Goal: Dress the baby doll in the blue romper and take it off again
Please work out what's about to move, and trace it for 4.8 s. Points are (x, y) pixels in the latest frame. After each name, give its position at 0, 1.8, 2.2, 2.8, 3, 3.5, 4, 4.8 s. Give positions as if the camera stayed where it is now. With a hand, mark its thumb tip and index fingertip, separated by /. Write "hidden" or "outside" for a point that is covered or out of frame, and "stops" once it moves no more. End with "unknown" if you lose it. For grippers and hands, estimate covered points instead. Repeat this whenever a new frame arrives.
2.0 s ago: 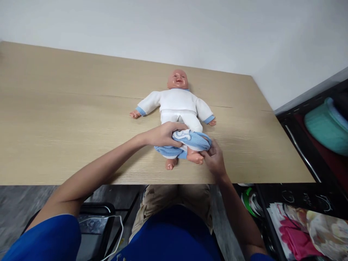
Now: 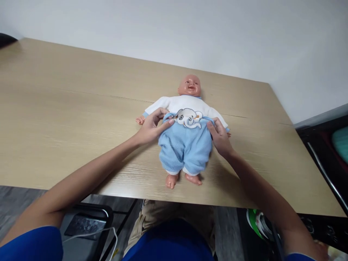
baby doll: (188, 109) (187, 113) (187, 114) (186, 117) (187, 116) (187, 116) (187, 116) (185, 118)
blue romper: (185, 142) (184, 135) (184, 137) (183, 143) (184, 139) (185, 140) (184, 139) (182, 141)
left hand: (176, 122)/(169, 120) (166, 122)/(167, 121) (171, 120)/(169, 120) (168, 120)/(164, 120) (168, 111)/(165, 117) (168, 119)/(167, 121) (167, 113)/(166, 117) (166, 126)/(164, 123)
right hand: (207, 123)/(208, 129) (208, 127)/(205, 128) (205, 124)/(205, 128) (209, 130)/(210, 130) (210, 120)/(211, 123) (207, 124)/(204, 124) (207, 122)/(204, 119) (200, 139)/(202, 130)

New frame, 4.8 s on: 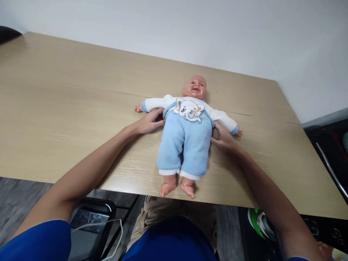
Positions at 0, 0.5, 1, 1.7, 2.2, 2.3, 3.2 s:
blue romper: (186, 138) (190, 133) (191, 134) (189, 137) (188, 138) (188, 139) (185, 141)
right hand: (205, 137)/(206, 127) (214, 120)/(212, 124) (215, 118)/(212, 126) (215, 119)/(217, 119) (180, 81)/(186, 86) (165, 94)/(169, 93) (168, 100)/(162, 97)

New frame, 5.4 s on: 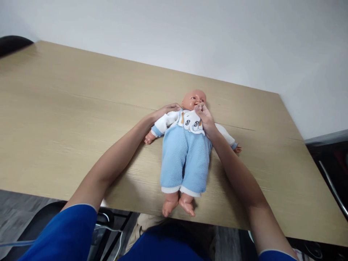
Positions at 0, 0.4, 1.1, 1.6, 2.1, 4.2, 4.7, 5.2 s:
left hand: (182, 112)/(179, 113) (180, 112)/(177, 113) (154, 130)/(160, 124) (148, 128)/(144, 122) (208, 130)/(208, 122) (211, 119)/(207, 117) (207, 120)/(208, 116) (205, 121)/(208, 117)
right hand: (193, 106)/(199, 111) (192, 109)/(200, 110) (193, 117)/(199, 115) (212, 133)/(215, 127) (226, 151)/(230, 143) unknown

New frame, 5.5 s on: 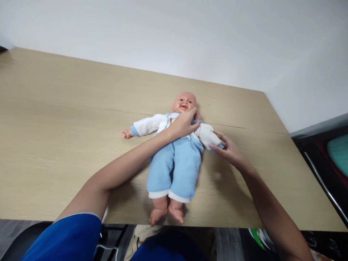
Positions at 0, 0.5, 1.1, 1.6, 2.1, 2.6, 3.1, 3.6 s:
baby doll: (179, 135) (179, 135) (178, 136) (178, 136) (178, 134) (177, 134) (176, 129) (159, 119)
blue romper: (176, 159) (175, 160) (174, 159) (175, 159) (175, 158) (173, 156) (170, 157) (156, 148)
left hand: (198, 122)/(198, 120) (197, 122)/(197, 119) (203, 132)/(201, 130) (202, 137)/(198, 136) (208, 135)/(206, 129) (212, 134)/(213, 123) (192, 102)/(189, 99) (137, 80)/(159, 87)
right hand: (209, 145)/(211, 131) (219, 146)/(221, 141) (198, 149)/(199, 148) (207, 142)/(211, 139) (222, 148)/(228, 141) (210, 151)/(217, 139) (191, 131)/(189, 132) (168, 139)/(171, 140)

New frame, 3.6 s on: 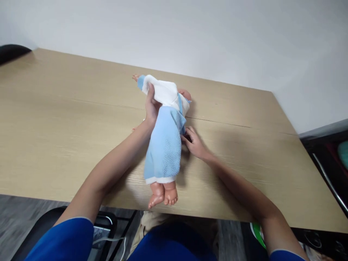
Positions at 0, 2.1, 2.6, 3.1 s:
baby doll: (170, 116) hidden hidden (183, 125)
blue romper: (166, 144) hidden hidden (176, 144)
right hand: (178, 135)/(180, 137) (188, 140)/(186, 137) (212, 149)/(213, 148) (215, 143)/(215, 142)

